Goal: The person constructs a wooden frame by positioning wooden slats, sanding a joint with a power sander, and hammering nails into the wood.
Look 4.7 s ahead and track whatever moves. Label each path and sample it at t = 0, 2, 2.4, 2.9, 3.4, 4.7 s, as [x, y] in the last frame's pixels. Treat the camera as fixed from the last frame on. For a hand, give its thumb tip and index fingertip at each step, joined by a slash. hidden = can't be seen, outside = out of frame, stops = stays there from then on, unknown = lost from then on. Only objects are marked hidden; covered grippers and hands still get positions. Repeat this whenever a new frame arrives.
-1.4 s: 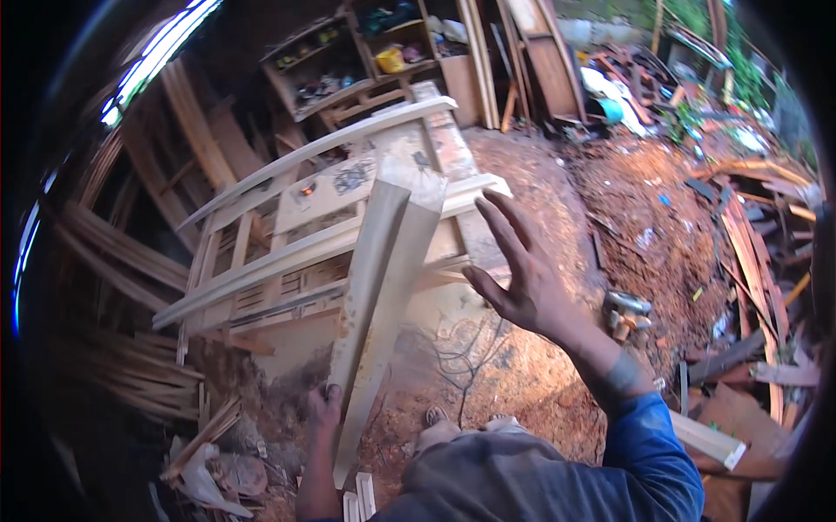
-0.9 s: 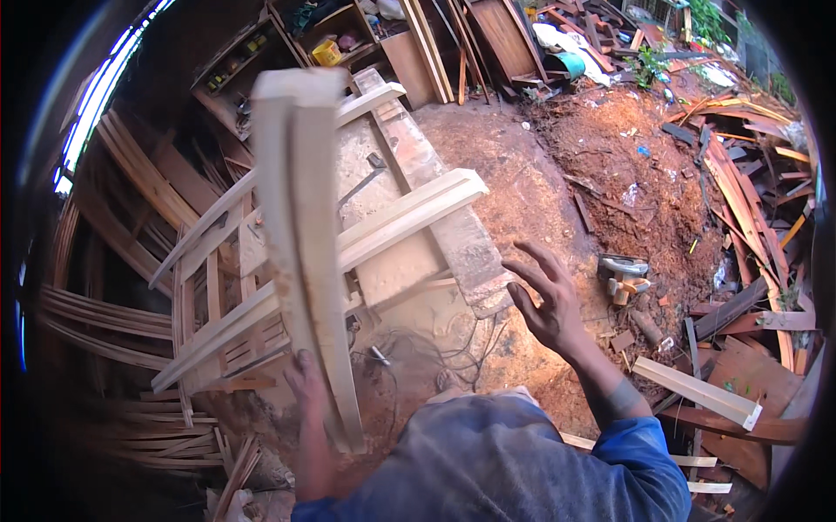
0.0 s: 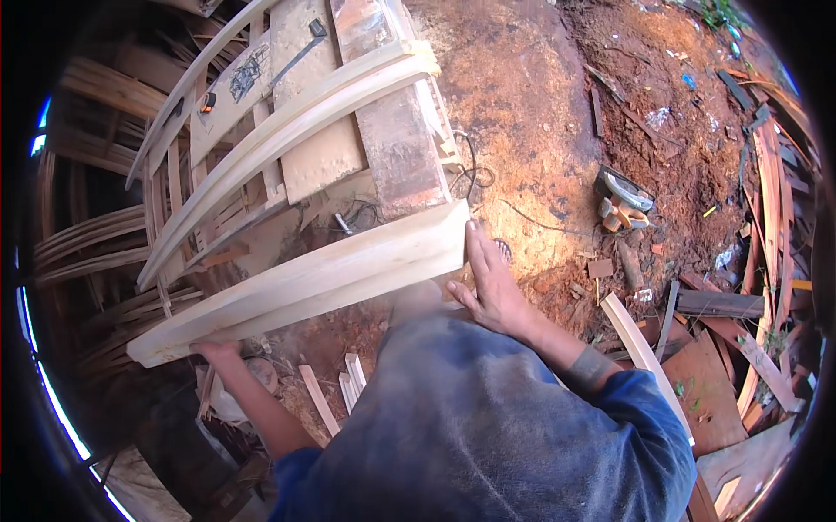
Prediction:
short rebated wooden beam: [307, 284] [280, 142] [280, 142] [280, 142] [280, 142] [274, 127]
orange and black power sander: hidden [284, 194] [315, 215] [366, 249] [432, 293] [543, 122]
left hand: [185, 344]/[201, 312] [299, 242]/[308, 250] [319, 189]/[312, 193] [294, 202]/[295, 204] [389, 317]/[396, 319] [318, 89]/[318, 93]
right hand: [453, 282]/[468, 227] [378, 84]/[356, 41] [385, 334]/[397, 307] [401, 360]/[424, 353] [428, 310]/[426, 309] [518, 108]/[521, 114]

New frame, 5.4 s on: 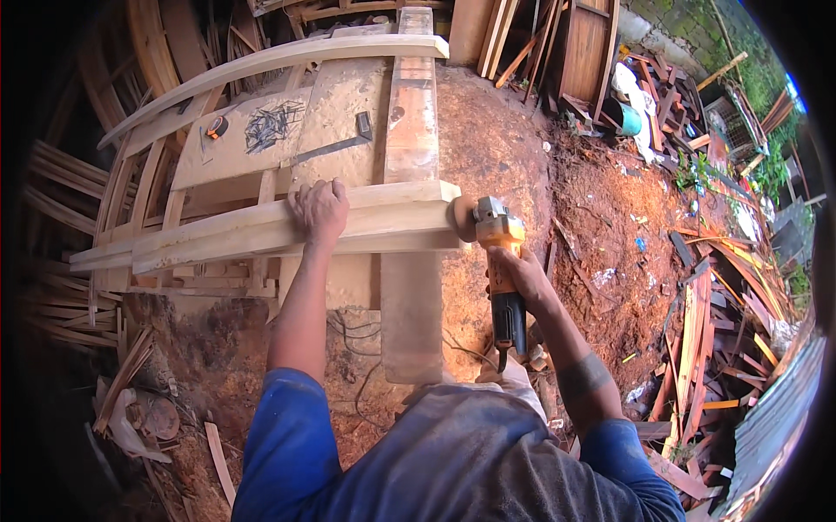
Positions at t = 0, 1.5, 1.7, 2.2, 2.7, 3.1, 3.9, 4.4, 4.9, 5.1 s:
short rebated wooden beam: [278, 226] [265, 249] [263, 251] [261, 254] [259, 243] [273, 229] stops
orange and black power sander: [502, 261] [465, 89] [462, 92] [459, 97] [523, 125] [574, 204] [356, 353] [318, 383] [290, 252] hidden
left hand: [337, 181]/[331, 194] [334, 192]/[328, 203] [332, 193]/[328, 204] [332, 195]/[329, 205] [341, 192]/[337, 193] [580, 294]/[589, 255] [460, 432]/[413, 427] [327, 391]/[326, 389] [297, 277]/[290, 279] [299, 269]/[289, 270]
right hand: [493, 246]/[491, 251] [462, 57]/[459, 65] [459, 59]/[459, 66] [456, 62]/[457, 69] [523, 98]/[520, 108] [575, 202]/[565, 203] [360, 411]/[345, 396] [385, 373]/[375, 353] [496, 360]/[503, 350] [511, 365]/[518, 355]

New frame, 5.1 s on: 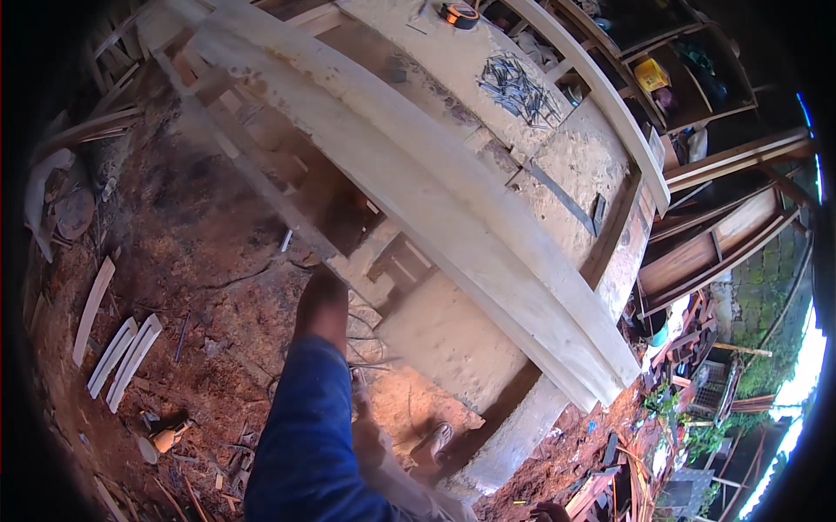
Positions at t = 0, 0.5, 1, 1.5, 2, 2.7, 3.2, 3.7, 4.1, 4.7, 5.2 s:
short rebated wooden beam: [438, 196] [438, 196] [438, 196] [438, 196] [438, 196] [438, 196] [438, 196] [438, 196] [422, 192] [531, 176] [604, 179]
long pale wooden beam: [588, 65] [588, 65] [588, 65] [588, 65] [598, 69] [578, 58] [591, 77] [573, 13] stops
left hand: [353, 229]/[339, 219] [336, 242]/[316, 226] [291, 437]/[263, 428] [605, 382]/[604, 371] [657, 223]/[653, 214] [625, 101]/[612, 96] [613, 82]/[591, 91] [600, 87]/[576, 87] [577, 299]/[565, 341] [648, 241]/[631, 235] [632, 202]/[600, 182]
right hand: [538, 515]/[539, 506] [541, 506]/[545, 492] [623, 405]/[650, 370] [634, 384]/[640, 364] [659, 215]/[664, 196] [676, 188]/[662, 173] [686, 172]/[669, 172] [674, 161]/[667, 157] [686, 150]/[680, 145] [650, 222]/[635, 240] [691, 168]/[670, 158]

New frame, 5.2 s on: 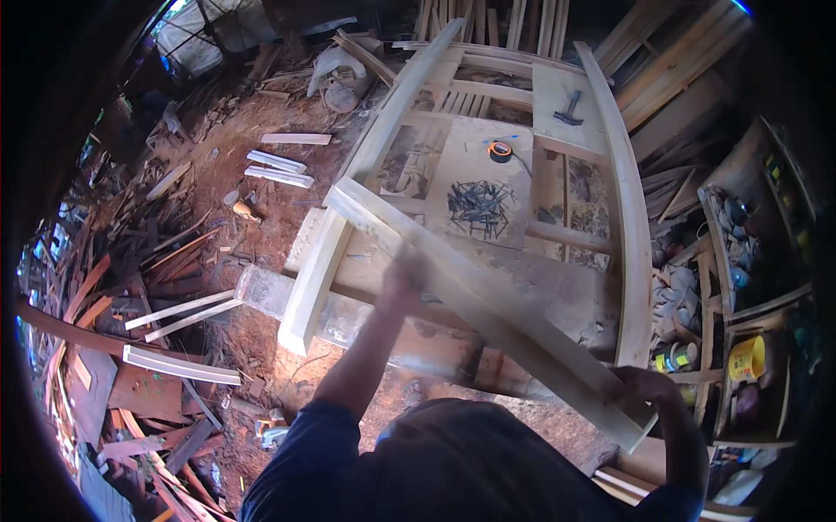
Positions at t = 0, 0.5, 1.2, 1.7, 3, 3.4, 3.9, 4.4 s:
short rebated wooden beam: [483, 307] [527, 337] [530, 355] [518, 358] [527, 351] [532, 345] [522, 349] [518, 325]
long pale wooden beam: [366, 163] [366, 163] [373, 154] [370, 143] [340, 191] [332, 182] [365, 170] [380, 149]
left hand: [402, 247]/[424, 248] [459, 326]/[460, 323] [335, 228]/[327, 238] [337, 256]/[325, 226] [299, 381]/[272, 347] [283, 343]/[262, 305] [358, 240]/[329, 212] [488, 325]/[473, 287]
right hand: [609, 404]/[601, 381] [657, 396]/[668, 399] [664, 419]/[669, 431] [656, 424]/[658, 442] [678, 410]/[681, 422] [680, 405]/[683, 420] [676, 421]/[681, 428] [678, 371]/[684, 384]

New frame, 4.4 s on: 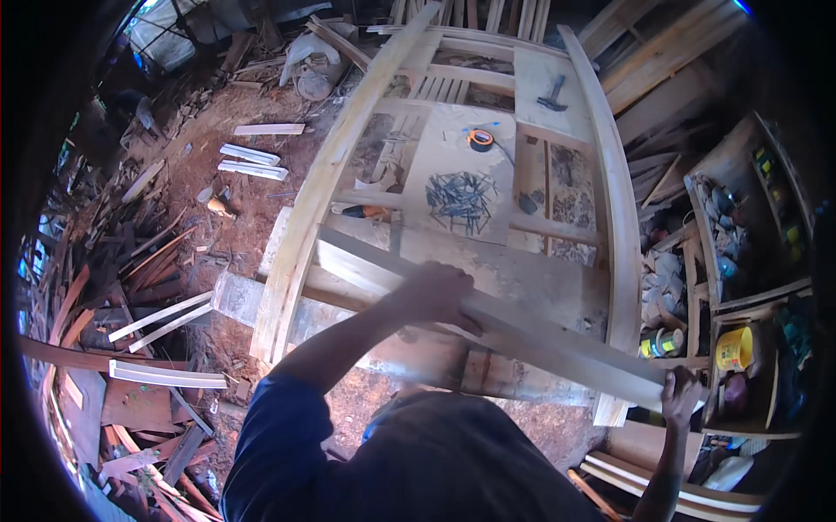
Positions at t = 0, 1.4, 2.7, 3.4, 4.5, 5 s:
short rebated wooden beam: [503, 329] [510, 315] [510, 315] [510, 315] [481, 318] [471, 325]
long pale wooden beam: [620, 202] [620, 202] [620, 202] [610, 183] [589, 191] [585, 202]
claw hammer: [555, 93] [555, 93] [555, 93] [547, 104] [577, 96] [567, 103]
left hand: [472, 332]/[453, 291] [525, 456]/[527, 450] [565, 418]/[555, 418] [633, 377]/[625, 392] [583, 306]/[569, 302] [581, 320]/[572, 314]
right hand: [669, 370]/[674, 381] [621, 446]/[624, 449] [654, 216]/[656, 220] [553, 102]/[543, 98] [606, 107]/[602, 102] [565, 104]/[561, 100]

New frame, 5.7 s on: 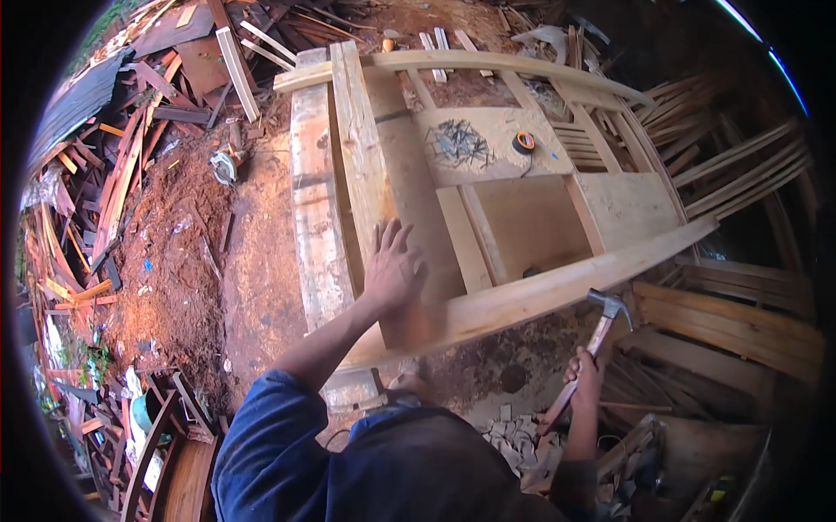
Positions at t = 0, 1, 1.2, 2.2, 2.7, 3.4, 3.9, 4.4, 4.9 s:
claw hammer: [588, 355] [380, 504] [359, 488] [275, 443] [279, 436] [269, 427] [285, 434] [275, 453] [253, 437]
handful of nails: hidden hidden hidden [465, 131] [461, 130] [432, 168] [335, 326] [327, 323] [338, 351]
left hand: [422, 267]/[420, 254] [426, 287]/[416, 274] [432, 210]/[438, 204] [468, 141]/[471, 139] [466, 122]/[465, 121] [445, 158]/[444, 163] [342, 329]/[341, 332] [325, 337]/[329, 329] [332, 363]/[338, 363]
right hand: [581, 349]/[581, 354] [381, 495]/[378, 501] [365, 482]/[359, 486] [277, 438]/[269, 438] [284, 431]/[281, 426] [272, 420]/[265, 419] [285, 425]/[280, 427] [281, 443]/[275, 444] [259, 434]/[258, 434]

